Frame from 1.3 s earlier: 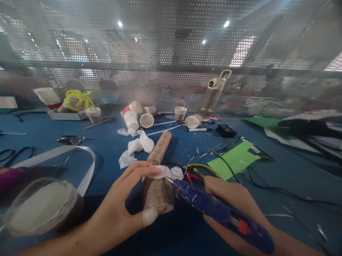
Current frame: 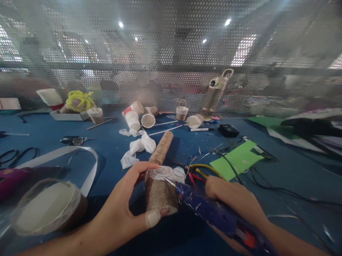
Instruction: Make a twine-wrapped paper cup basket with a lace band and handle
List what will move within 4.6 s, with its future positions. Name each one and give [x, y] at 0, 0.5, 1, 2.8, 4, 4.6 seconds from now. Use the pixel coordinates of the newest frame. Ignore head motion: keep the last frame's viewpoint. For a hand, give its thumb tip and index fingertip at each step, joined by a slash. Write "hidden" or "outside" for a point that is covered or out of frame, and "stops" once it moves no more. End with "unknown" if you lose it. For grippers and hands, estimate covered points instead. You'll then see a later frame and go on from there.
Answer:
twine-wrapped paper cup with lace band: [161, 191] [161, 188] [160, 186] [178, 209] [186, 203] [189, 188]
blue hot glue gun: [220, 216] [223, 212] [221, 215] [233, 189] [233, 179] [230, 168]
left hand: [165, 207]/[158, 169] [167, 205]/[157, 166] [164, 202]/[156, 164] [170, 222]/[172, 177] [167, 231]/[178, 213] [168, 212]/[172, 218]
right hand: [206, 200]/[217, 210] [215, 184]/[219, 202] [214, 188]/[218, 206] [196, 204]/[199, 179] [198, 191]/[205, 189] [203, 177]/[211, 174]

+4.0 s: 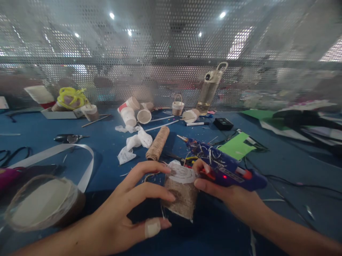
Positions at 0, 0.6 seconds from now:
twine-wrapped paper cup with lace band: [181, 191] [184, 177]
blue hot glue gun: [224, 166] [223, 157]
left hand: [163, 218]/[173, 199] [164, 201]/[168, 206]
right hand: [192, 179]/[200, 178] [197, 166]/[205, 164]

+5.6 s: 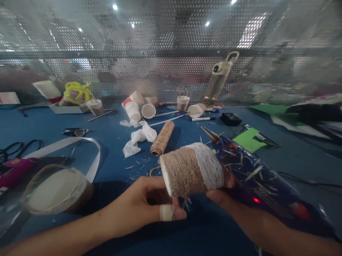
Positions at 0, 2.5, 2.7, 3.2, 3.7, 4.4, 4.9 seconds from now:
twine-wrapped paper cup with lace band: [191, 170] [190, 175] [191, 175] [197, 165] [191, 175] stops
blue hot glue gun: [262, 183] [243, 160] [240, 154] [248, 149] [241, 157] [238, 156] [236, 157]
left hand: [185, 214]/[177, 212] [169, 187]/[158, 199] [169, 192]/[157, 203] [158, 184]/[151, 196] [161, 179]/[153, 198] [157, 179]/[155, 181] [149, 186]/[153, 197]
right hand: [202, 186]/[208, 182] [206, 181]/[214, 172] [211, 176]/[212, 168] [217, 169]/[204, 156] [207, 179]/[203, 161] [210, 182]/[214, 170] [208, 177]/[210, 173]

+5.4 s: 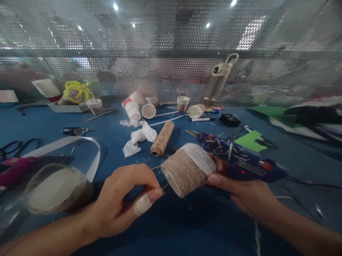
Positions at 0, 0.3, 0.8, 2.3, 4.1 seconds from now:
twine-wrapped paper cup with lace band: [188, 169] [186, 176] [187, 169] hidden [189, 166]
left hand: [156, 188]/[156, 191] [160, 178]/[155, 177] [161, 192]/[161, 198] [174, 236]/[166, 243] [171, 188]/[167, 190]
right hand: [207, 175]/[209, 170] [203, 182]/[211, 176] [203, 177]/[214, 172] unknown

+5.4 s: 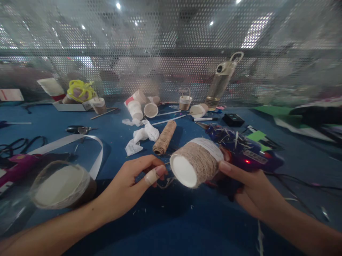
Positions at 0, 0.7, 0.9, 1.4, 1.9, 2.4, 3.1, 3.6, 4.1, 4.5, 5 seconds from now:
twine-wrapped paper cup with lace band: [196, 162] [196, 161] [196, 160] [195, 162] [195, 163] [185, 168] [185, 170] [182, 176] [178, 173] [174, 179] [171, 169]
blue hot glue gun: [242, 148] [242, 148] [242, 148] [242, 149] [242, 150] [236, 160] [243, 169] [243, 181] [271, 185] [277, 201] [266, 192]
left hand: [164, 169]/[163, 179] [176, 208]/[184, 216] [175, 200]/[175, 203] [174, 207]/[175, 207] [177, 228]/[188, 241] [175, 194]/[170, 191] [170, 179]/[159, 158] [180, 201]/[180, 161] [177, 198]/[176, 157] [179, 205]/[173, 159] [161, 178]/[166, 148]
right hand: [215, 159]/[212, 152] [213, 158]/[209, 152] [214, 160]/[212, 151] [214, 164]/[214, 158] [213, 165]/[214, 159] [205, 177]/[211, 174] [202, 179]/[212, 175] [202, 194]/[214, 184] [222, 189]/[230, 184] [233, 195]/[245, 205] [227, 189]/[239, 194]

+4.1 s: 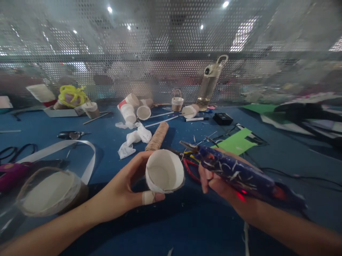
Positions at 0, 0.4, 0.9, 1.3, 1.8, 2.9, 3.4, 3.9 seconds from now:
twine-wrapped paper cup with lace band: [165, 172] [159, 178] [158, 169] [152, 168] [150, 168] [149, 159] [151, 161] [168, 178]
blue hot glue gun: [242, 176] [246, 190] [239, 184] [240, 186] [238, 184] [232, 190] [229, 185] [222, 175]
left hand: [163, 196]/[163, 157] [163, 202]/[160, 159] [146, 177]/[154, 149] [140, 166]/[155, 153] [138, 165]/[154, 154] [141, 155]/[149, 143] [140, 157]/[149, 145] [168, 208]/[169, 162]
right hand: [202, 184]/[209, 179] [212, 189]/[220, 196] [208, 183]/[217, 188] [208, 187]/[219, 189] [205, 184]/[220, 188] [205, 180]/[215, 185] [205, 178]/[218, 184] [189, 194]/[200, 177]

